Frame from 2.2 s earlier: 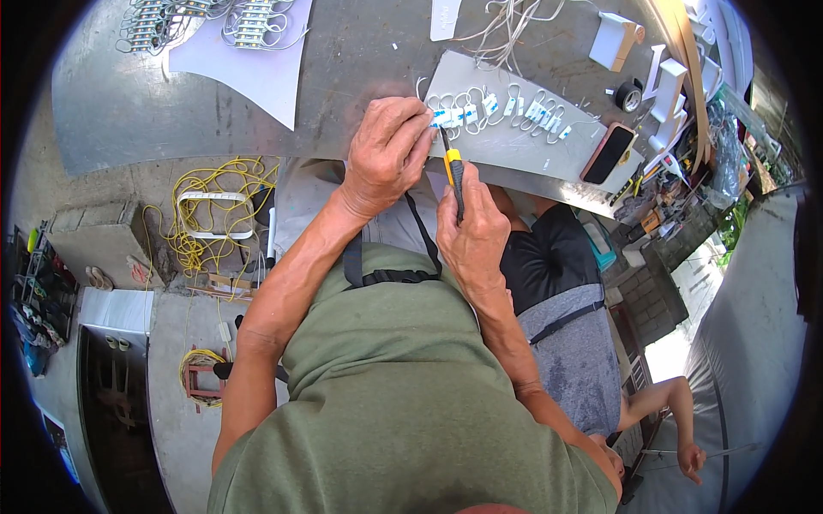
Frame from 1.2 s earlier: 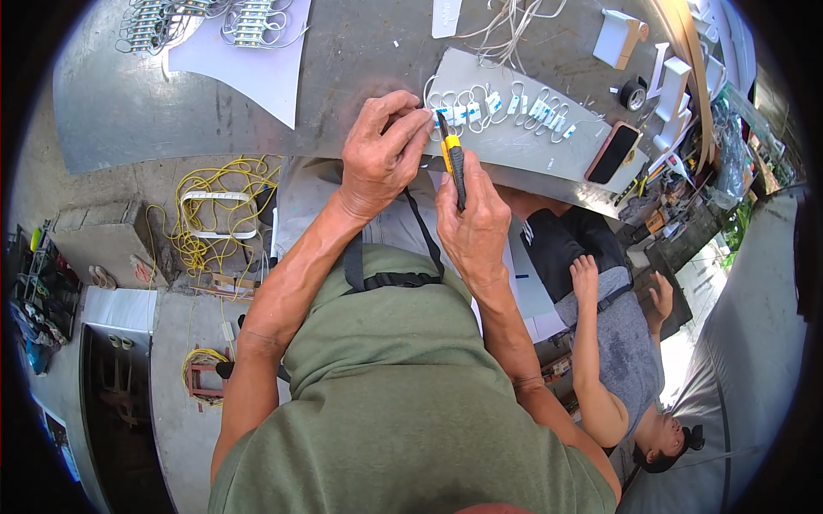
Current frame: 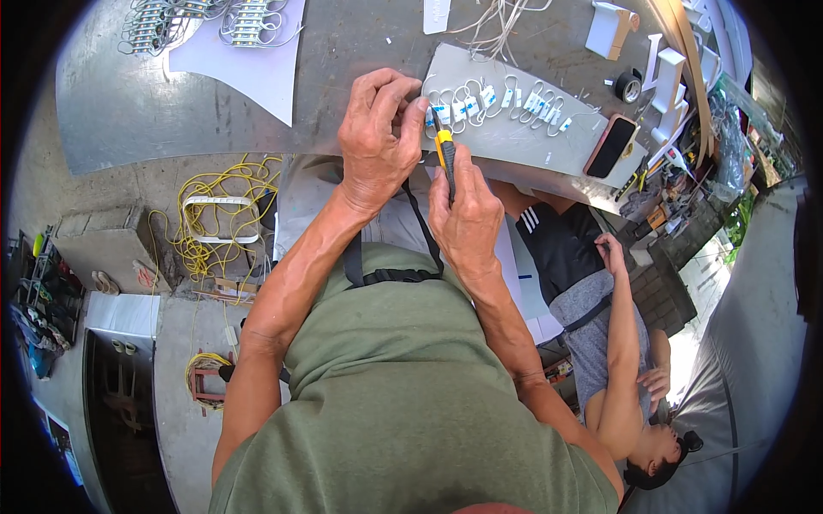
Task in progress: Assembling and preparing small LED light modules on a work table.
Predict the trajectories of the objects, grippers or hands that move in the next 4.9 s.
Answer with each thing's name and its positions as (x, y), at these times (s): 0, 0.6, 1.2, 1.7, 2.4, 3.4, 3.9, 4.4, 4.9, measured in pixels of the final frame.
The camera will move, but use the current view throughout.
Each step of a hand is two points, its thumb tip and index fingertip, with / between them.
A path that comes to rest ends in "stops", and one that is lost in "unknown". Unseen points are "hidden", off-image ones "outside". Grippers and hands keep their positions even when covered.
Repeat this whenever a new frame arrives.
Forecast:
yellow and black utility knife: (445, 149) (453, 159) (553, 202) (659, 196) (677, 233) stops
string of white LED modules with blue backing: (489, 103) (493, 102) (496, 103) (498, 97) (515, 91) (532, 119) (577, 146) (600, 169) (589, 148)
left hand: (426, 105)/(422, 89) (430, 91)/(427, 73) (429, 88)/(421, 71) (418, 120)/(425, 72) (456, 101)/(471, 69) (525, 122)/(520, 98) (573, 153)/(574, 127) (597, 176)/(600, 148) (580, 157)/(576, 138)
right hand: (441, 173)/(461, 140) (436, 176)/(458, 145) (512, 186)/(536, 162) (584, 149)/(608, 137) (484, 90)/(490, 76) (542, 119)/(538, 101) (589, 159)/(579, 140) (615, 174)/(605, 158) (594, 164)/(593, 142)

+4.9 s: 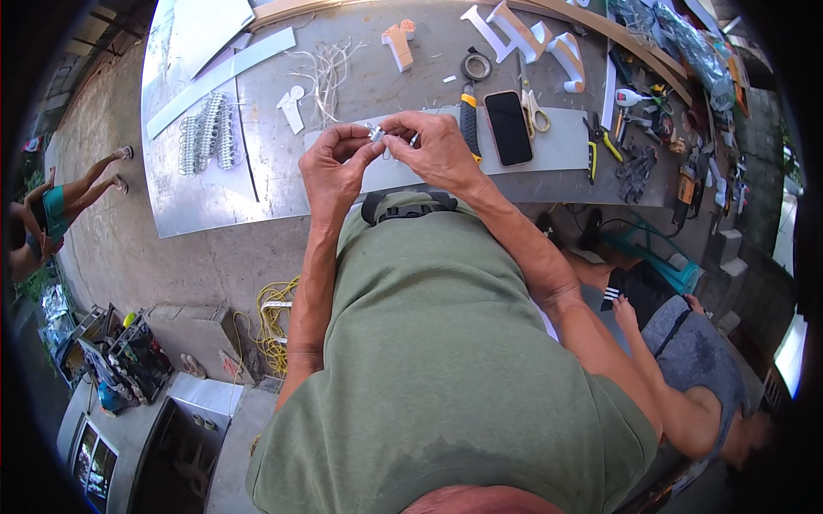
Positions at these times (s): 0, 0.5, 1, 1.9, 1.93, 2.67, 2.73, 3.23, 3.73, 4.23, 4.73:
string of white LED modules with blue backing: (382, 134) (385, 130) (386, 139) (396, 136) (395, 136) (405, 124) (406, 126) (397, 139) (396, 144) stops
left hand: (379, 143)/(367, 134) (386, 142)/(376, 131) (388, 150)/(377, 123) (379, 138)/(372, 117) (374, 132)/(367, 113) (402, 152)/(402, 139) (399, 151)/(399, 144) (403, 154)/(399, 158) (404, 157)/(396, 161) (393, 154)/(395, 154) (382, 164)/(382, 146)
right hand: (390, 140)/(388, 127) (395, 141)/(387, 118) (396, 145)/(387, 122) (411, 130)/(393, 115) (415, 126)/(396, 112) (451, 85)/(436, 71) (446, 92)/(437, 81) (409, 147)/(407, 144) (409, 152)/(408, 146) (414, 138)/(407, 143) (436, 113)/(433, 108)

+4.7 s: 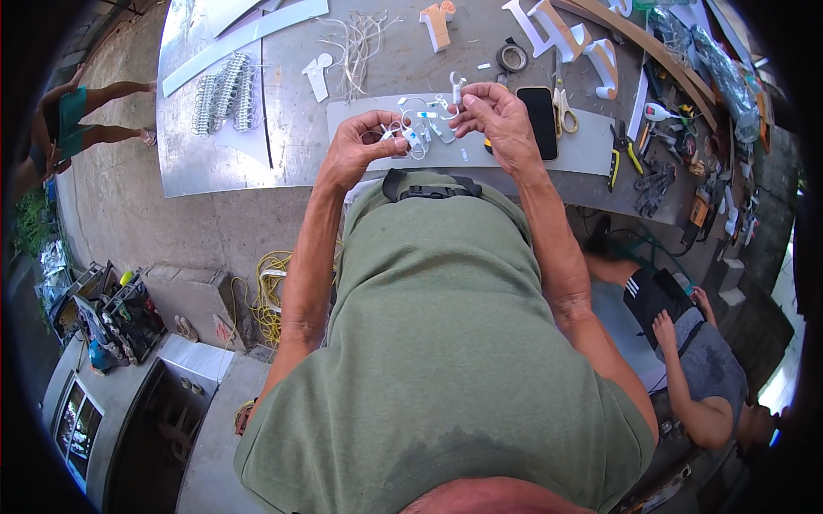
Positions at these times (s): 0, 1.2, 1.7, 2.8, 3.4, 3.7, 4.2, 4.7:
string of white LED modules with blue backing: (423, 125) (407, 117) (428, 117) (415, 109) (424, 117) stops
left hand: (405, 142)/(406, 123) (413, 128)/(410, 123) (409, 129)/(411, 117) (421, 126)/(411, 105) (417, 129)/(415, 101) (414, 127)/(413, 103) (420, 133)/(415, 102) (421, 129)/(416, 102)
right hand: (466, 96)/(463, 92) (421, 128)/(422, 125) (452, 108)/(446, 110) (426, 128)/(430, 126) (438, 123)/(437, 119) (436, 124)/(438, 115) (429, 131)/(431, 128) (431, 128)/(436, 130)

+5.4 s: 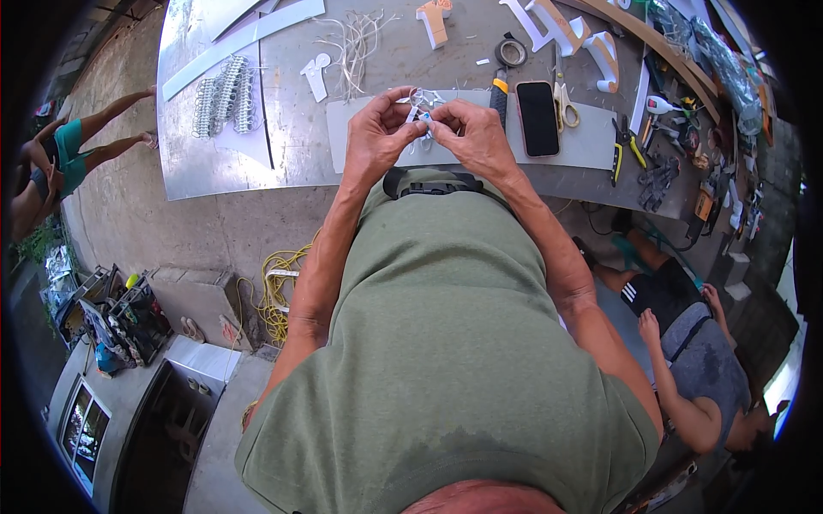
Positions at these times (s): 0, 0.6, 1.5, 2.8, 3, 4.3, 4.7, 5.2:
string of white LED modules with blue backing: (422, 113) (424, 115) (412, 99) (371, 73) (366, 75) (363, 74) (367, 70) (371, 71)
left hand: (423, 123)/(414, 91) (408, 117)/(406, 92) (356, 109)/(362, 95) (335, 108)/(339, 90) (404, 142)/(415, 121) (436, 128)/(433, 122) (428, 119)/(429, 120) (414, 121)/(417, 123)
right hand: (434, 125)/(434, 118) (445, 108)/(443, 107) (493, 56)/(484, 54) (462, 102)/(457, 101) (453, 100)/(448, 99) (448, 109)/(447, 108) (439, 115)/(442, 112) (427, 123)/(430, 123)

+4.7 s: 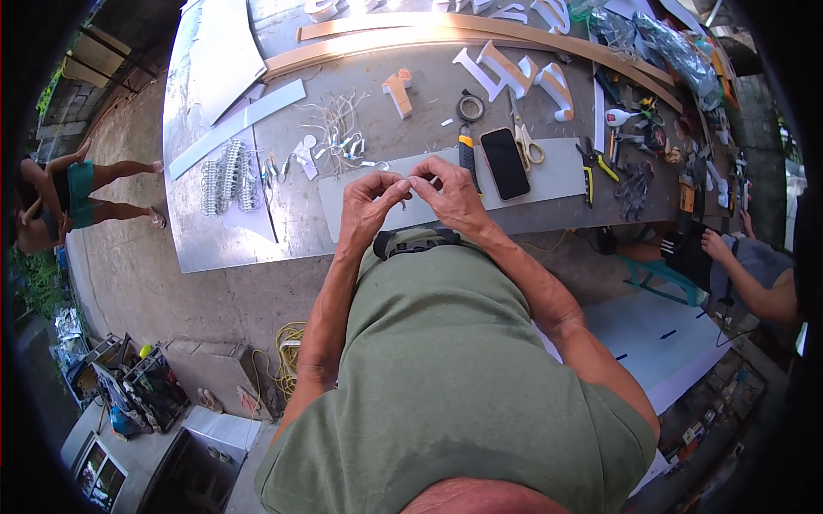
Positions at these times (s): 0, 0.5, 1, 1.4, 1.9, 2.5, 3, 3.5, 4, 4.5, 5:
left hand: (405, 184)/(407, 185) (394, 188)/(397, 189) (397, 187)/(400, 187) (397, 184)/(402, 183) (402, 187)/(407, 185) (401, 185)/(404, 180) (403, 182)/(411, 179) (409, 186)/(413, 183) (393, 180)/(398, 179) (400, 183)/(400, 175) (416, 196)/(407, 164)
right hand: (413, 179)/(416, 176) (404, 188)/(408, 188) (409, 188)/(414, 186) (407, 187)/(413, 185) (409, 185)/(416, 184) (413, 187)/(416, 183) (417, 183)/(416, 178) (418, 184)/(420, 182) (415, 194)/(418, 188) (420, 207)/(423, 201) (422, 194)/(419, 187)

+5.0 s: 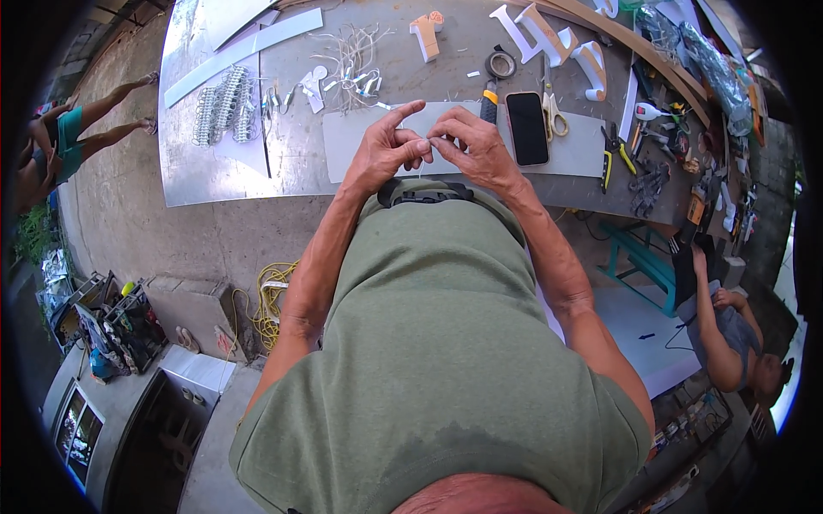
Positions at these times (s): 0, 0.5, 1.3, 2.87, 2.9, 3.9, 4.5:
left hand: (430, 144)/(423, 109) (430, 140)/(427, 139) (428, 140)/(425, 142) (413, 120)/(414, 119) (413, 120)/(414, 118) (428, 134)/(429, 133) (428, 134)/(427, 135)

